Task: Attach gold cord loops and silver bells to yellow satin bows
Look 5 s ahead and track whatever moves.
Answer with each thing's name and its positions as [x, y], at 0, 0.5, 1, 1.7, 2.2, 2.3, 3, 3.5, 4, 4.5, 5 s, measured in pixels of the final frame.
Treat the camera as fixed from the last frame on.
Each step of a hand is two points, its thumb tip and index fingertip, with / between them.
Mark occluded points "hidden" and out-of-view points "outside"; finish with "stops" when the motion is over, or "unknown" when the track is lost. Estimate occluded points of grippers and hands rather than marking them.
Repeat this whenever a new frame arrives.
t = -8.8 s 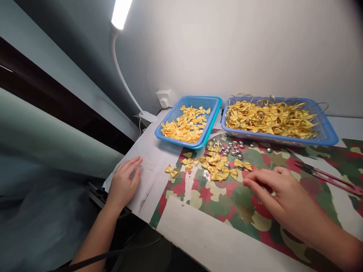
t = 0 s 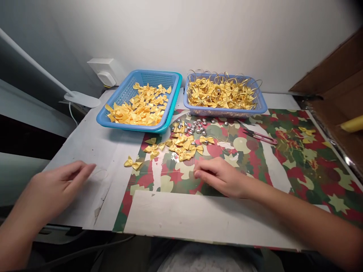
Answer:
thin yellow thread: [145, 173] [176, 172] [207, 161] [210, 165] [208, 164] [207, 164] [206, 165] [207, 165] [208, 166] [211, 169] [208, 167]
right hand: [195, 173]/[203, 182] [214, 173]/[222, 184] [229, 152]/[225, 150] [217, 162]/[212, 165] [223, 159]/[220, 163] [226, 157]/[222, 161] [218, 165]/[216, 167] [213, 164]/[212, 168] [213, 165]/[215, 169] stops

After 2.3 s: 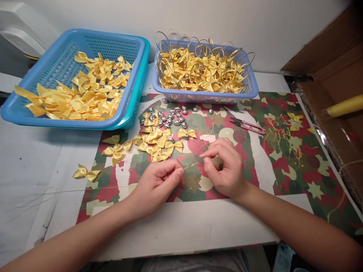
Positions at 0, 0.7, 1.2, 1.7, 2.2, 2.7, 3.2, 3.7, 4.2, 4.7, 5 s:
thin yellow thread: [185, 168] [185, 170] [186, 169] [186, 171] [191, 174] [187, 171] [187, 169] [188, 171] stops
left hand: [184, 168]/[178, 187] [182, 168]/[180, 186] [184, 168]/[182, 187] [182, 166]/[179, 181] [192, 177]/[186, 180] [188, 172]/[181, 180] [188, 170]/[181, 178] [189, 172]/[182, 181] [188, 173]/[178, 181] stops
right hand: [208, 159]/[204, 163] [199, 168]/[196, 171] [193, 168]/[192, 172] [193, 169]/[195, 174] [193, 168]/[195, 174] [194, 167]/[197, 172] [194, 173]/[194, 173] [193, 169]/[192, 173] [198, 166]/[200, 173] [199, 169]/[199, 171] [196, 170]/[190, 170]

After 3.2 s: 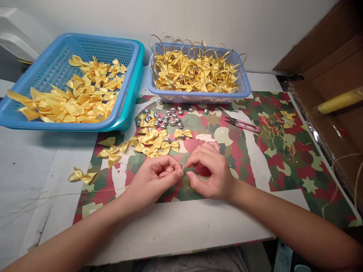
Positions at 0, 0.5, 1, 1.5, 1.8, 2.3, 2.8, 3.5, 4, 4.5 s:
right hand: [190, 172]/[190, 172] [189, 168]/[188, 172] [194, 166]/[196, 172] [195, 168]/[195, 169] [192, 169]/[186, 169] [190, 166]/[190, 173] [196, 165]/[196, 172] [187, 169]/[187, 172] [189, 165]/[187, 172] [191, 164]/[190, 173]

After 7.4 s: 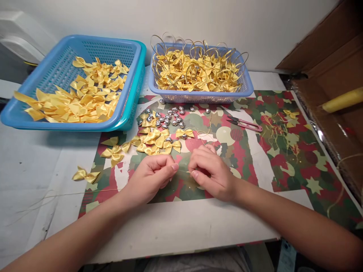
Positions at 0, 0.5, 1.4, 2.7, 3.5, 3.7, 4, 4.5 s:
thin yellow thread: [181, 171] [181, 158] [185, 163] [179, 170] [185, 174] [183, 173] [185, 175] [188, 175]
left hand: [179, 163]/[165, 179] [172, 160]/[157, 173] [172, 163]/[158, 180] [170, 165]/[151, 178] [181, 172]/[156, 182] [179, 170]/[156, 182] [179, 175]/[160, 185] [177, 175]/[161, 187]
right hand: [194, 172]/[196, 179] [229, 140]/[238, 150] outside [196, 163]/[213, 182] [192, 172]/[221, 185] [204, 169]/[225, 185] [196, 178]/[225, 186] [216, 164]/[238, 187]

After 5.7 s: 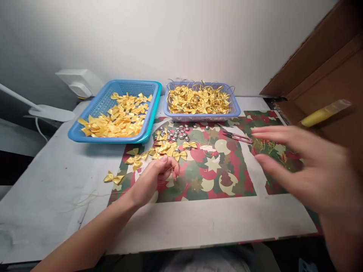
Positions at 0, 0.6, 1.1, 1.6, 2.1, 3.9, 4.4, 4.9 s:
thin yellow thread: [167, 169] [159, 196] [180, 190] [170, 201] [167, 205] [164, 188] [183, 184] [168, 186]
left hand: [171, 156]/[176, 178] [164, 180]/[181, 204] [171, 191]/[179, 197] [172, 194]/[169, 210] [171, 201]/[169, 218] unknown

